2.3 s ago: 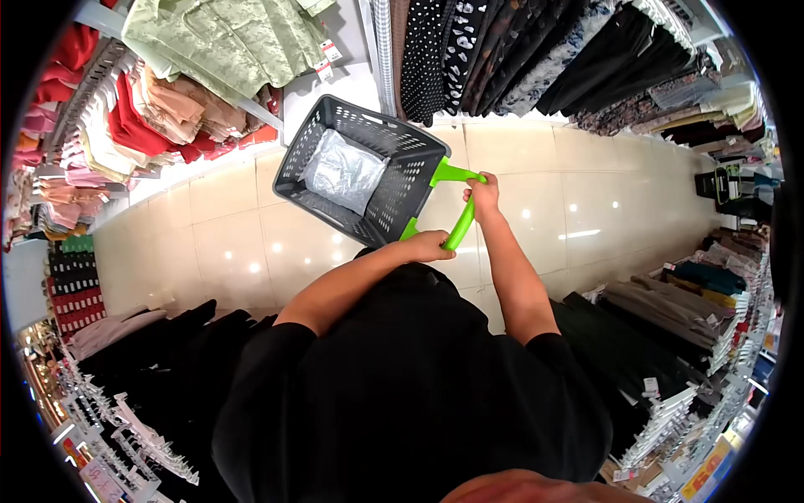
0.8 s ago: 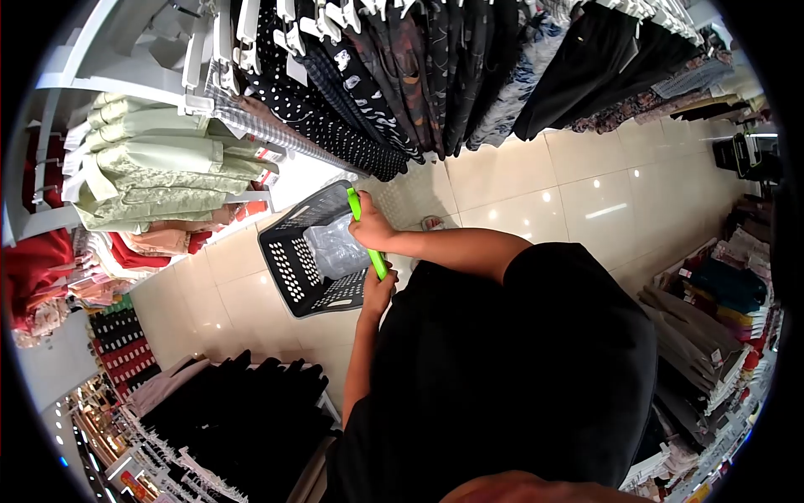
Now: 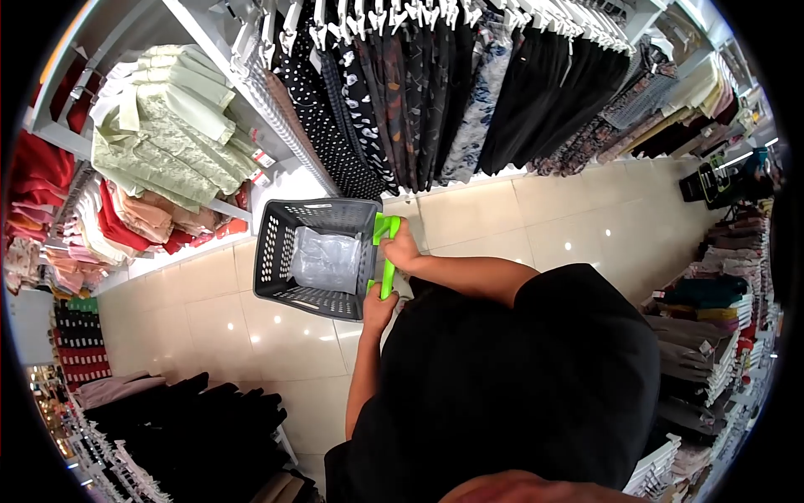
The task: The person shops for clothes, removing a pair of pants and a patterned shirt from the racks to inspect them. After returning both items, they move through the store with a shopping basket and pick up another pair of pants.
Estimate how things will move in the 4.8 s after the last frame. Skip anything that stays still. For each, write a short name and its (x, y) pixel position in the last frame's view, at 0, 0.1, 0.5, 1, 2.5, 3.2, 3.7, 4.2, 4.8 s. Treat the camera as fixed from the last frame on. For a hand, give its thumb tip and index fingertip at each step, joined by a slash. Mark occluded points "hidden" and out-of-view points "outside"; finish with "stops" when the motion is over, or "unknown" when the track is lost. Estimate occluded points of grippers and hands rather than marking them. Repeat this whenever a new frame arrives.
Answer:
gray shopping basket with green handle: (319, 258) (324, 260) (341, 248) (372, 192) (273, 237) (264, 202) (270, 195) (267, 196) (263, 199)
left hand: (395, 291)/(388, 290) (406, 296)/(399, 297) (416, 283)/(408, 286) (422, 249)/(411, 240) (360, 237)/(351, 248) (336, 228)/(326, 237) (334, 226)/(326, 237) unknown
right hand: (385, 238)/(395, 220) (397, 242)/(408, 224) (400, 238)/(390, 219) (408, 235)/(407, 235) (340, 234)/(341, 235) (303, 204)/(290, 198) (313, 122)/(313, 102) (317, 117)/(319, 99) (280, 108)/(285, 95)

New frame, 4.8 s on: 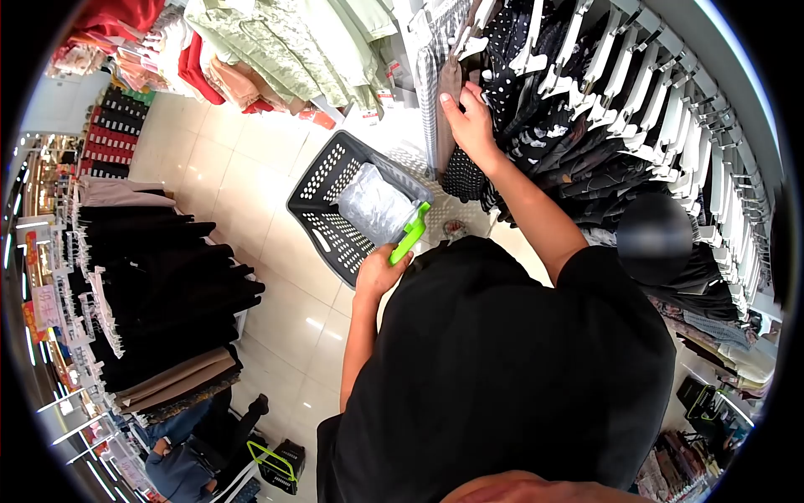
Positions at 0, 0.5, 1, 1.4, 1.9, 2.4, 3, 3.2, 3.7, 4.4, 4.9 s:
brown pants on white clip hanger: (448, 88) (458, 102) (505, 52) (514, 37) (521, 10) (425, 113) (391, 210) (404, 219) (446, 232) (463, 233) (413, 267)
left hand: (409, 255)/(397, 251) (426, 194)/(412, 162) (504, 51)/(470, 17) (502, 34)/(465, 27) (474, 19)/(449, 15) (317, 115)/(310, 102) (217, 276)/(239, 249) (236, 281)/(257, 257) (319, 310)/(308, 266) (314, 261)/(323, 233) (326, 318)/(325, 284)
right hand: (441, 101)/(455, 86) (448, 125)/(449, 117) (458, 131)/(459, 125) (488, 88)/(495, 59) (496, 27)/outside (465, 83)/(474, 51) (473, 121)/(438, 112) (492, 142)/(455, 126) (519, 171)/(505, 151) (574, 186)/(539, 169) (461, 265)/(438, 271)

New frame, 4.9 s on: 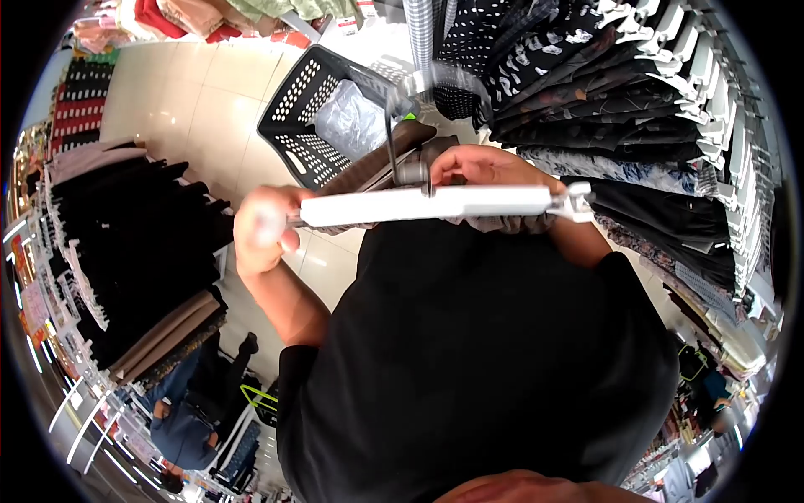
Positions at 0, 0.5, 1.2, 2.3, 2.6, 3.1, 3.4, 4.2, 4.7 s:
brown pants on white clip hanger: (400, 176) (423, 199) (416, 206) (391, 211) (394, 218) (412, 211) (414, 214) (418, 215) (410, 227)
left hand: (288, 250)/(287, 206) (292, 159)/(310, 148) (268, 180)/(306, 155) (265, 212)/(288, 171) (266, 226)/(290, 184) (282, 227)/(295, 190) (314, 274)/(309, 224) (292, 192)/(326, 179) (359, 273)/(341, 250)
right hand: (463, 175)/(430, 184) (442, 163)/(415, 167) (441, 208)/(405, 195) (430, 227)/(396, 200) (433, 236)/(390, 208) (430, 216)/(405, 186) (430, 215)/(410, 202) (459, 184)/(431, 175) (456, 259)/(436, 230)

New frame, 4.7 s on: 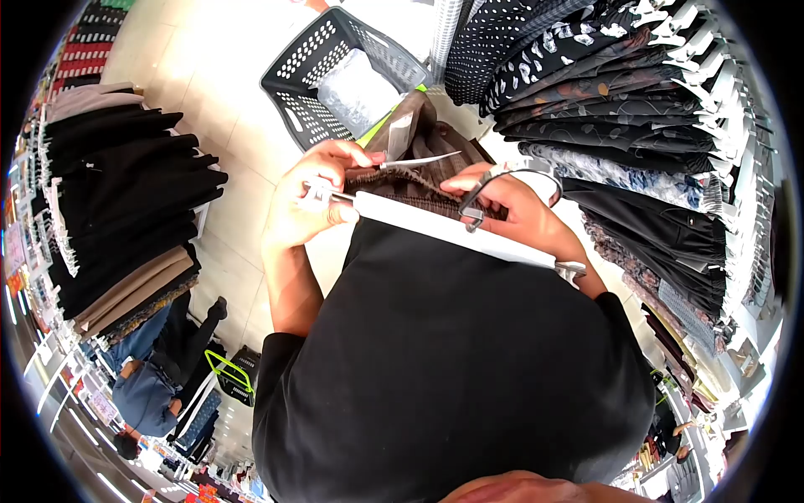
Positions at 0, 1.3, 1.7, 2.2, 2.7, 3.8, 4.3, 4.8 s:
brown pants on white clip hanger: (421, 176) (468, 230) (483, 234) (463, 212) (465, 227) (453, 162) (490, 115) (516, 102)
left hand: (357, 218)/(340, 190) (424, 286)/(407, 269) (447, 311)/(428, 305) (414, 277)/(390, 261) (399, 245)/(385, 228) (500, 261)/(510, 238) (518, 280)/(524, 257) (498, 230)/(497, 199)
right hand: (464, 222)/(447, 187) (532, 246)/(527, 235) (576, 257)/(570, 249) (566, 193)/(539, 218) (596, 196)/(539, 178) (507, 169)/(471, 156) (568, 186)/(526, 117) (588, 213)/(540, 114)

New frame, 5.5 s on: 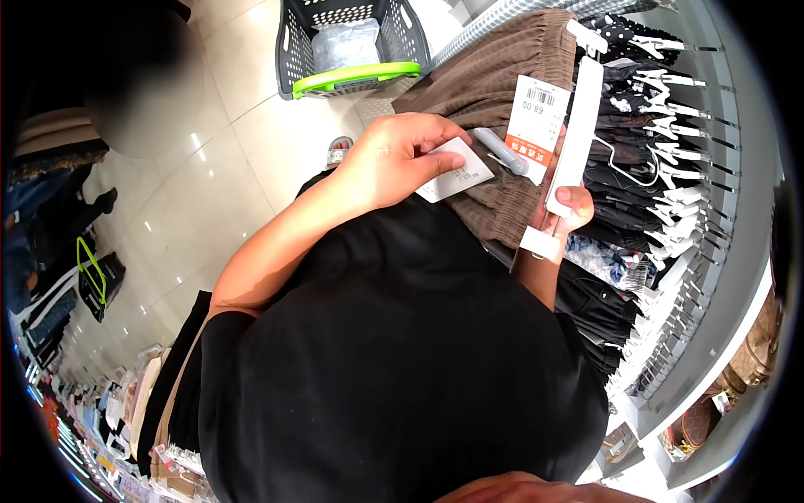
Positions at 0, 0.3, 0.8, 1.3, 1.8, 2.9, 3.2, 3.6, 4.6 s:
gray shopping basket with green handle: (349, 44) (349, 44) (349, 44) (349, 44) (349, 44) (333, 22) (328, 16) outside outside
brown pants on white clip hanger: (502, 119) (488, 91) (507, 55) (506, 40) (516, 18) (530, 39) (530, 39) (530, 39) hidden
left hand: (461, 165)/(464, 145) (451, 160)/(457, 125) (490, 163)/(507, 101) (419, 112)/(429, 62) (330, 104)/(325, 67) (346, 84)/(332, 73) (350, 70)/(332, 66) (353, 11)/(336, 15) outside
right hand: (560, 193)/(542, 114) (541, 172)/(532, 98) (547, 92)/(555, 55) (625, 2)/(626, 2) outside (387, 31)/(396, 11) (362, 40)/(373, 47) outside outside

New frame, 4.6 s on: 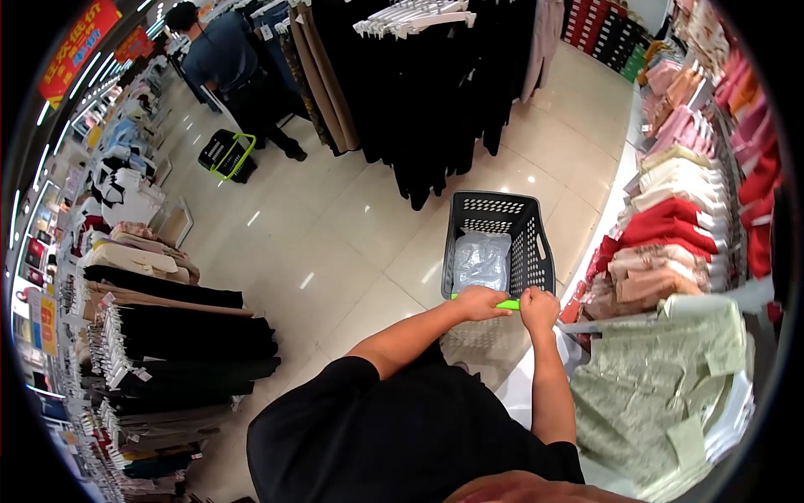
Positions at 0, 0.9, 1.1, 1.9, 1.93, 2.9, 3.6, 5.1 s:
gray shopping basket with green handle: (495, 249) (511, 137) (524, 126) (547, 104) (546, 102) (549, 81) (587, 78) (578, 61)
left hand: (510, 314)/(500, 304) (511, 182)/(509, 179) (514, 166)/(510, 163) (512, 124)/(508, 112) (513, 123)/(509, 111) (481, 148)/(476, 158) (544, 91)/(540, 86) (550, 70)/(549, 74)
right hand: (527, 290)/(530, 297) (522, 170)/(525, 182) (523, 156)/(526, 170) (521, 123)/(525, 131) (521, 122)/(526, 130) (549, 95)/(555, 104) (568, 88)/(573, 98) (574, 71)/(579, 80)

